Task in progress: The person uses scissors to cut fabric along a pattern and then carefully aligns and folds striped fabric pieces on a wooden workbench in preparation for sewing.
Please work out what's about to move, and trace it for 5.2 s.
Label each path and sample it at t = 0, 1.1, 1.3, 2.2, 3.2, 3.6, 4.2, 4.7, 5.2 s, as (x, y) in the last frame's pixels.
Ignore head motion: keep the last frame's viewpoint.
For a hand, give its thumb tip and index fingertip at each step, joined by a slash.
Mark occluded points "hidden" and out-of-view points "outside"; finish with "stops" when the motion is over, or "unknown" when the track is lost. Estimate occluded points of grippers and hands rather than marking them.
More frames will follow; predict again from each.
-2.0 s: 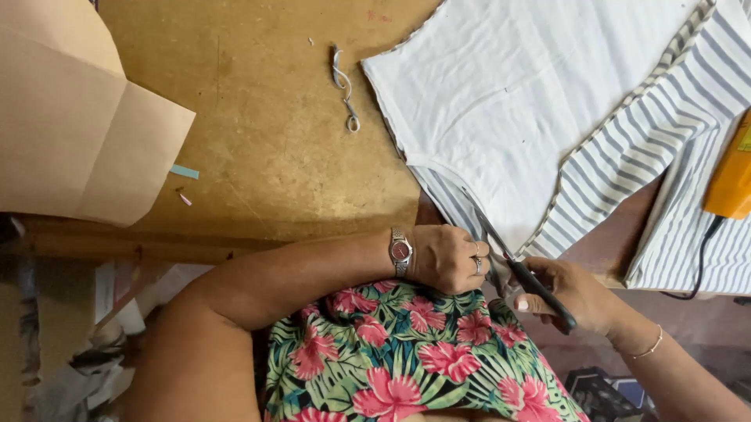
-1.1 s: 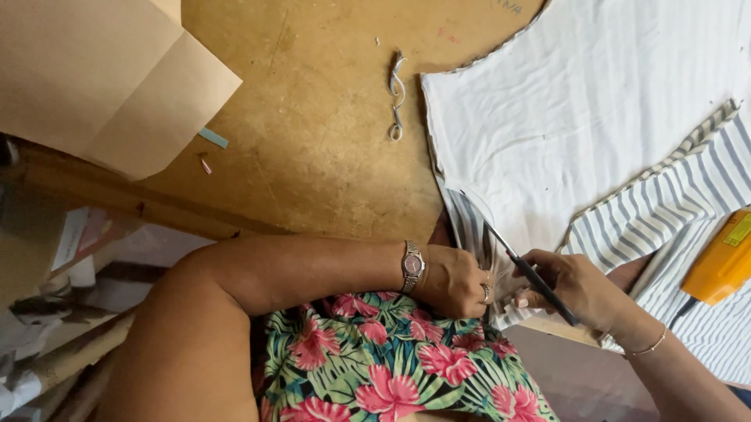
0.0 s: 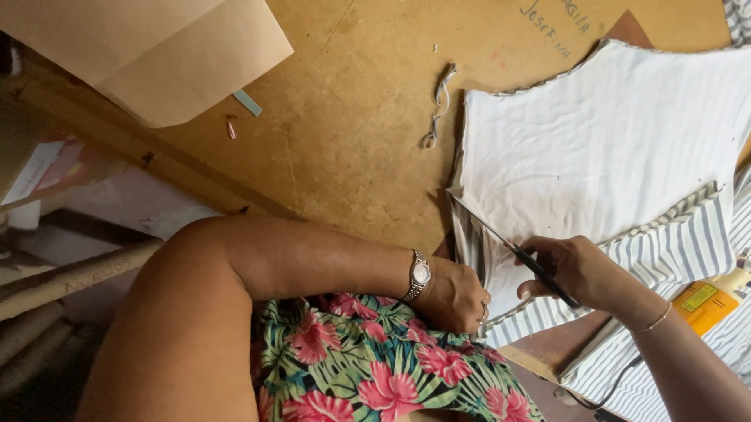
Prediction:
black and red scissors: (516, 251) (528, 260) (517, 254) (496, 244) outside (750, 346) outside stops
white fabric pattern piece: (587, 147) (597, 152) (597, 149) (600, 152) outside outside outside outside outside
striped fabric bodice piece: (651, 252) (657, 249) (656, 247) (650, 257) (697, 295) (746, 280) (670, 197) (671, 187) (660, 299)
left hand: (467, 312)/(458, 317) (473, 313)/(461, 315) (471, 314)/(463, 315) (474, 318)/(464, 317) (577, 147)/(543, 95) (504, 260)/(516, 262) outside (465, 324)/(449, 290) (415, 194)/(451, 194)
right hand: (520, 295)/(515, 261) (533, 304)/(529, 280) (519, 295)/(514, 269) (488, 284)/(499, 262) (696, 380)/outside (699, 335)/(726, 351) (750, 329)/outside outside (607, 295)/(602, 288)

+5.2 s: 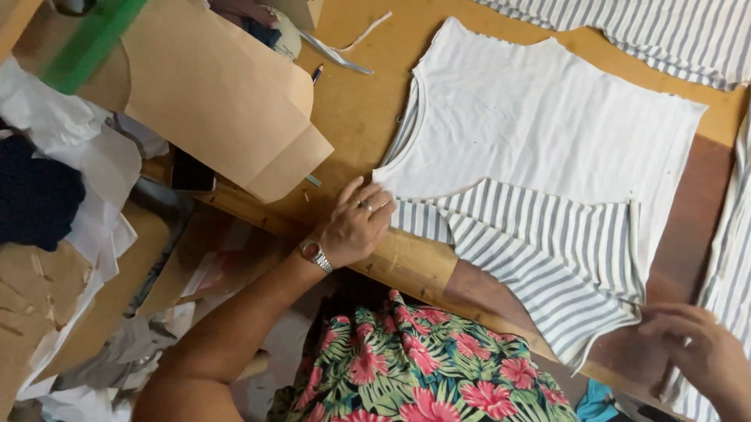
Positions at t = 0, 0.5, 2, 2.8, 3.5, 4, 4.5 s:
white fabric pattern piece: (546, 135) (570, 144) (575, 197) (708, 32) outside stops
striped fabric bodice piece: (546, 229) (561, 233) (503, 52) (503, 52) (545, 193) (551, 181) hidden
striped fabric bodice piece: (563, 305) (595, 309) stops
left hand: (386, 217)/(396, 204) (421, 230)/(432, 234) (447, 174)/(439, 173) (442, 60)/(448, 44) (415, 225)/(407, 196) (415, 241)/(426, 238) unknown
right hand: (658, 340)/(645, 334) (581, 281)/(586, 273) (680, 262)/(685, 258) (739, 115)/outside (592, 347)/(587, 340) (638, 313)/(627, 294) unknown

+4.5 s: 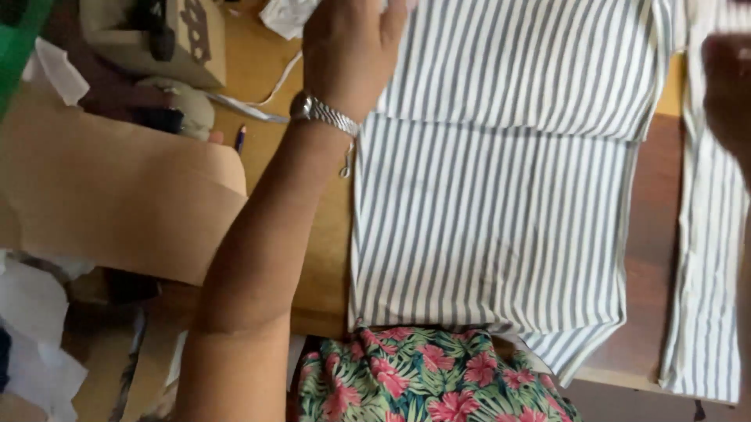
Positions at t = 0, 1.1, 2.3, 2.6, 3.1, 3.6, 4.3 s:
striped fabric bodice piece: hidden (491, 137) (491, 137) (491, 137) (491, 137) (491, 137) (483, 87)
striped fabric bodice piece: (493, 229) (480, 224) (498, 246) (495, 259) (486, 234) (478, 232) (485, 229)

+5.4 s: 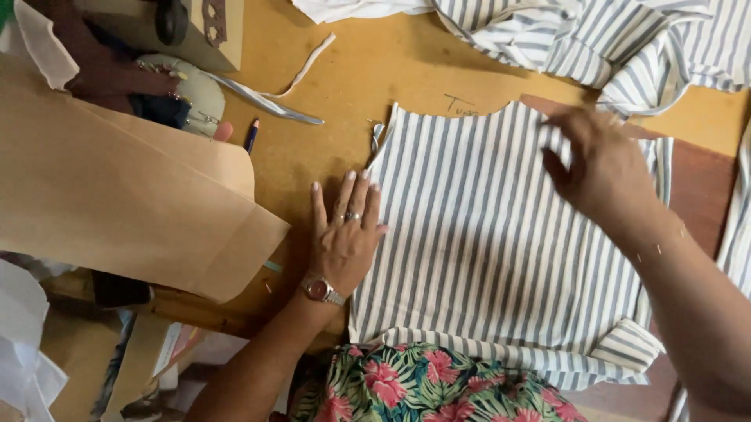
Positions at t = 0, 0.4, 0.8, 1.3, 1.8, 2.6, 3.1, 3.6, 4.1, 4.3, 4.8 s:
striped fabric bodice piece: (505, 240) (527, 248) (530, 256) (537, 244) (529, 226) (533, 202) (523, 197) (527, 194) (516, 187) (515, 186) (516, 180)
left hand: (386, 224)/(384, 191) (376, 367)/(419, 357) (376, 346)/(406, 347) (426, 253)/(407, 248) (451, 153)/(455, 160) (463, 156)/(424, 150) (415, 117)/(396, 126) (413, 113)/(400, 123) (413, 112)/(402, 123) (411, 104)/(400, 121) (399, 107)/(398, 118)
right hand: (546, 159)/(538, 135) (590, 378)/(585, 333) (636, 389)/(638, 384) (626, 258)/(625, 250) (640, 213)/(631, 215) (661, 163)/(653, 178) (651, 159)/(665, 183) (501, 194)/(494, 168) (521, 123)/(534, 103) (527, 122)/(531, 116) (522, 111)/(519, 95)

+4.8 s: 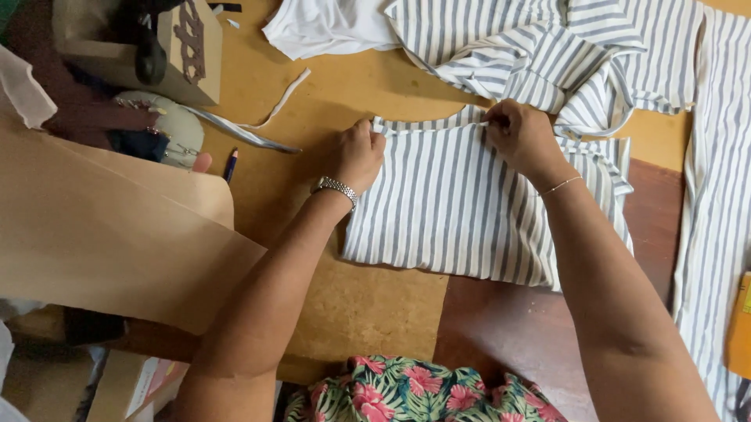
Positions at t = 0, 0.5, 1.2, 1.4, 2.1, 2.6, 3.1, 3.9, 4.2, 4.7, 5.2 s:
left hand: (374, 134)/(374, 144) (375, 134)/(369, 141) (382, 144)/(372, 141) (382, 144)/(371, 142) (390, 153)/(375, 146) (381, 155)/(374, 151) (375, 149)/(371, 151) (375, 143)/(371, 145) (375, 144)/(371, 149) (382, 161)/(376, 164) (380, 160)/(375, 161)
right hand: (488, 135)/(485, 121) (490, 133)/(487, 121) (488, 125)/(485, 115) (490, 119)/(489, 109) (500, 114)/(492, 110) (485, 106)/(487, 103) (479, 102)/(486, 102) (483, 105)/(492, 106) (481, 104)/(489, 105) (485, 125)/(484, 121) (492, 118)/(493, 116)

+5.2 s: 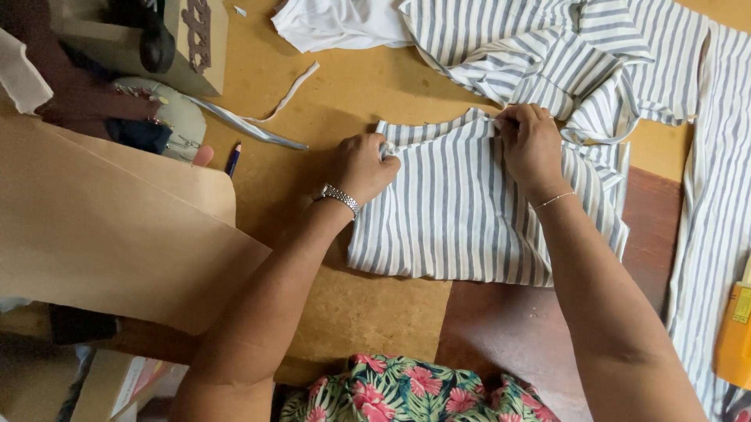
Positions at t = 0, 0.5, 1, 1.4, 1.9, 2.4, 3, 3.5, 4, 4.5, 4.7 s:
striped fabric bodice piece: (488, 203) (488, 202) (489, 200) (486, 199) (484, 204) (521, 305) (531, 316) (519, 312) (526, 323) (525, 317) (527, 315)
left hand: (388, 161)/(382, 162) (390, 155)/(382, 152) (386, 148)/(381, 147) (385, 144)/(379, 146) (380, 134)/(375, 140) (414, 268)/(398, 232) (414, 348)/(426, 343) (369, 323)/(360, 307) (398, 334)/(378, 343) (384, 318)/(383, 317) (377, 302)/(388, 289)
right hand: (501, 122)/(502, 120) (502, 115)/(505, 116) (501, 112)/(504, 112) (491, 109)/(500, 108) (426, 174)/(454, 120) (467, 268)/(500, 222) (412, 303)/(436, 232) (409, 299)/(433, 231) (394, 312)/(413, 277) (402, 306)/(413, 277) (402, 304)/(412, 276)

